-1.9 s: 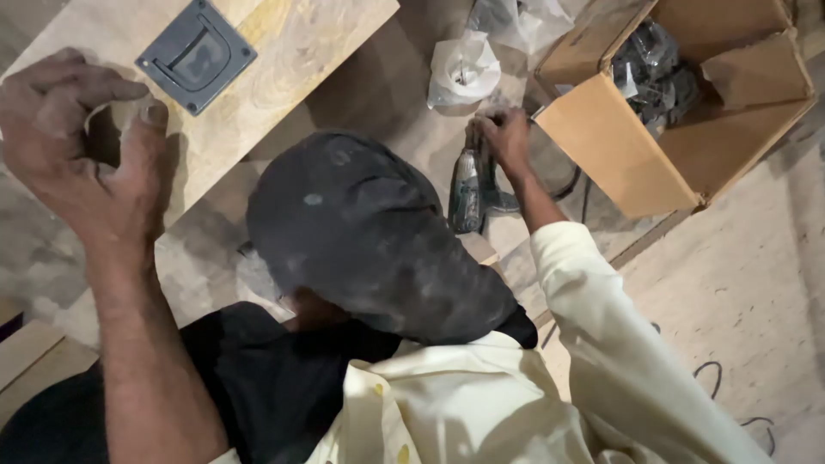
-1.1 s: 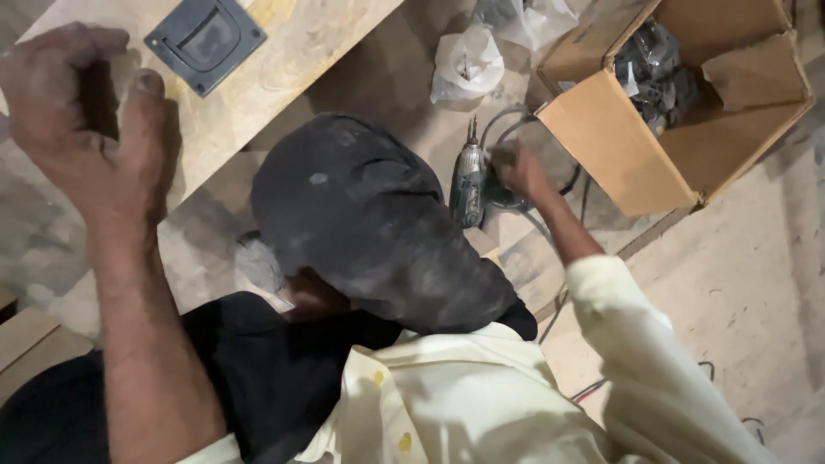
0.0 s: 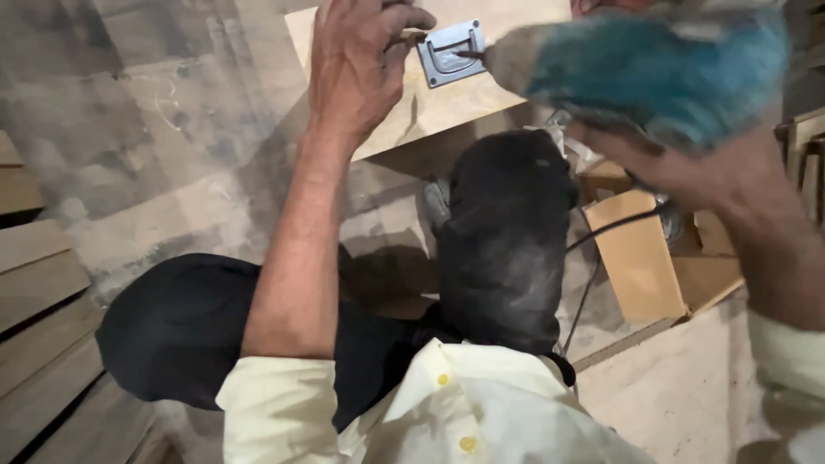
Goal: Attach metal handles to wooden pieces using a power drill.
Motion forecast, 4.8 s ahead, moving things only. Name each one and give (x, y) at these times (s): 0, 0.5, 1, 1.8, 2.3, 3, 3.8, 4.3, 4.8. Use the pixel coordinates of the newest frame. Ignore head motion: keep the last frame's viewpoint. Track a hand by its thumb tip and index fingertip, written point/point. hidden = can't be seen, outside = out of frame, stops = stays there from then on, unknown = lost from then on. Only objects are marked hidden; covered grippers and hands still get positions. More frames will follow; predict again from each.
teal corded power drill: (644, 80) (567, 39) (604, 53) (605, 181) (538, 301) (481, 281) stops
wooden drawer: (432, 77) (432, 77) (432, 77) (432, 77) (432, 77) (435, 76) (738, 101) hidden hidden
left hand: (406, 44)/(418, 24) (392, 53)/(390, 30) (392, 61)/(376, 31) (402, 54)/(409, 30) (326, 58)/(414, 67) (365, 139)/(327, 106) (577, 158)/(593, 143) outside outside
right hand: (588, 151)/(621, 63) (524, 83)/(560, 50) (515, 60)/(531, 55) (587, 202)/(592, 183) (538, 273)/(538, 266) (550, 82)/(566, 59) (710, 177)/(760, 175) (502, 92)/(503, 84) outside

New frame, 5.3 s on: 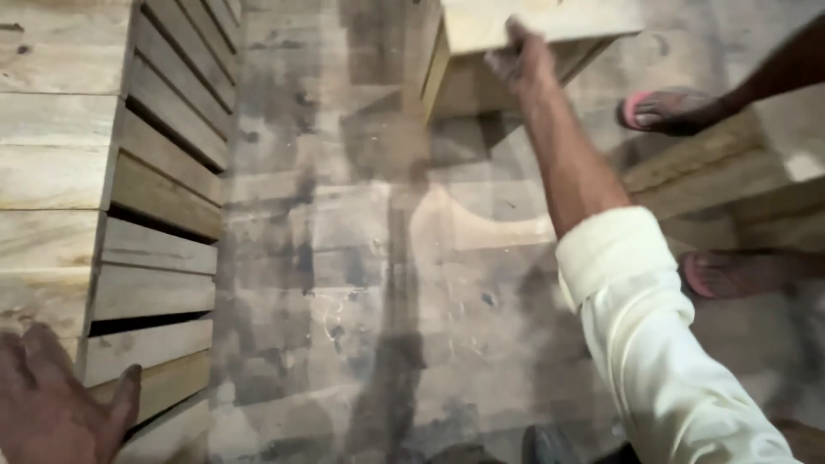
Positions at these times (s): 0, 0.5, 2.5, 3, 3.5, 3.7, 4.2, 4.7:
wooden drawer: (528, 45) (527, 235) (523, 264) stops
grey metal recessed handle: hidden hidden hidden hidden outside outside outside (594, 437)
left hand: (121, 376)/(35, 344) (333, 287)/(251, 217) unknown
right hand: (519, 23)/(510, 27) (518, 271)/(500, 276) outside (731, 460)/(737, 442) outside outside outside (612, 461)/(617, 436)

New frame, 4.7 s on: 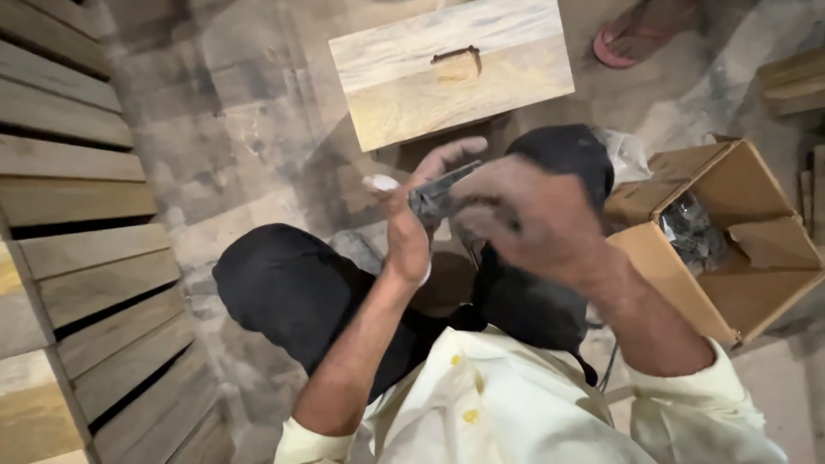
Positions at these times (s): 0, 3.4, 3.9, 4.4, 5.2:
grey metal recessed handle: (441, 193) (442, 61) (448, 63) (455, 65) (459, 72)
left hand: (380, 194)/(475, 148) (441, 85)/(425, 30) (447, 86)/(425, 39) (436, 98)/(434, 62) (443, 104)/(440, 66)

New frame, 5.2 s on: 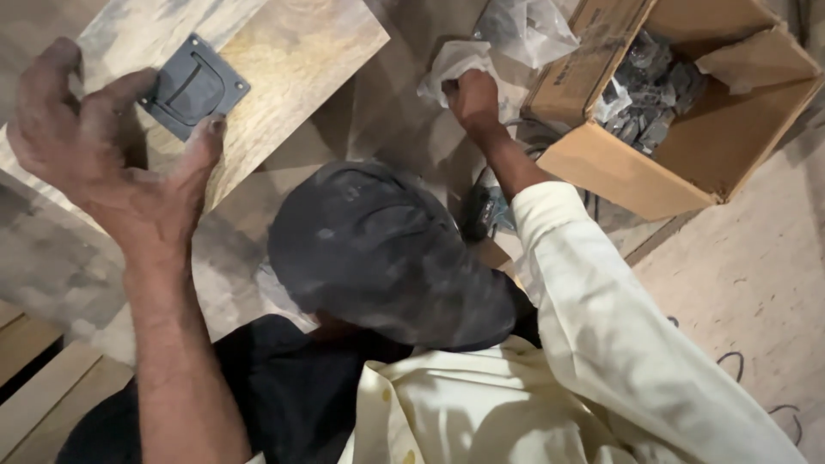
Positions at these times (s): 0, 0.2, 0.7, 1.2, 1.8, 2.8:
teal corded power drill: (485, 210) (485, 210) (485, 210) (485, 210) (485, 210) (515, 202)
grey metal recessed handle: (193, 88) (195, 85) (192, 95) (191, 89) (189, 92) (151, 82)
left hand: (205, 146)/(150, 104) (199, 143)/(149, 95) (192, 151)/(158, 116) (188, 141)/(155, 108) (190, 146)/(152, 107) (178, 121)/(93, 73)
right hand: (447, 84)/(457, 84) (449, 79)/(459, 83) (509, 139)/(507, 140) (473, 134)/(469, 145) (477, 139)/(476, 144) (506, 225)/(512, 176)

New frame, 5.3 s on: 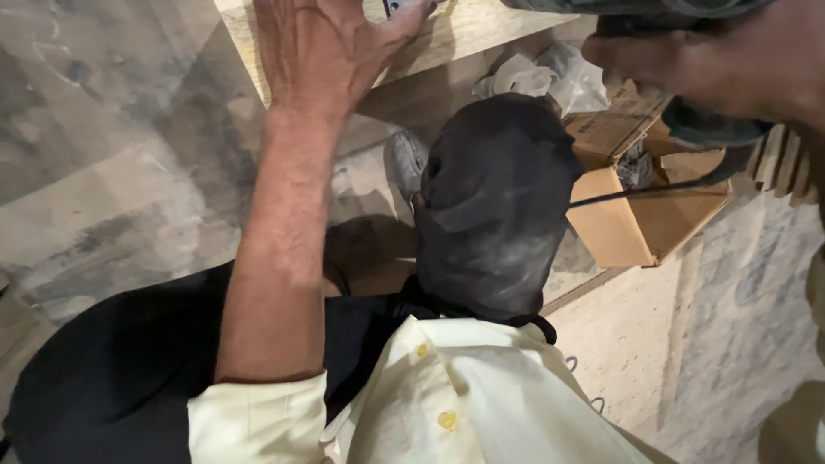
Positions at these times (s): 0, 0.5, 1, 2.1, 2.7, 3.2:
teal corded power drill: (670, 26) (721, 64) (737, 96) (508, 216) stops
grey metal recessed handle: hidden outside outside (452, 14) stops
right hand: (587, 55)/(604, 51) (583, 36)/(589, 32) (622, 154)/(641, 94) (497, 118)/(505, 123) (525, 142)/(527, 134) (506, 155)/(504, 150)

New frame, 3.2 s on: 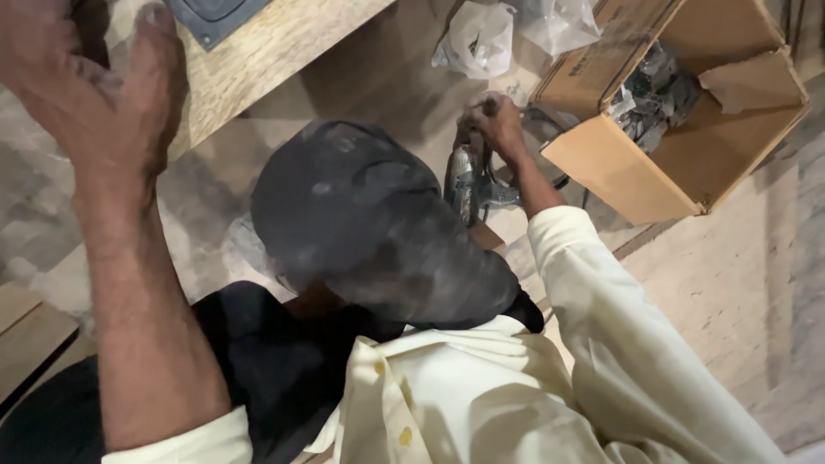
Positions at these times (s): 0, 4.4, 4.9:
teal corded power drill: (467, 184) (525, 119) (452, 185)
left hand: (156, 45)/outside (188, 58)/(142, 19) (170, 2)/outside
right hand: (470, 115)/(467, 110) (499, 193)/(499, 134) (478, 186)/(475, 173)

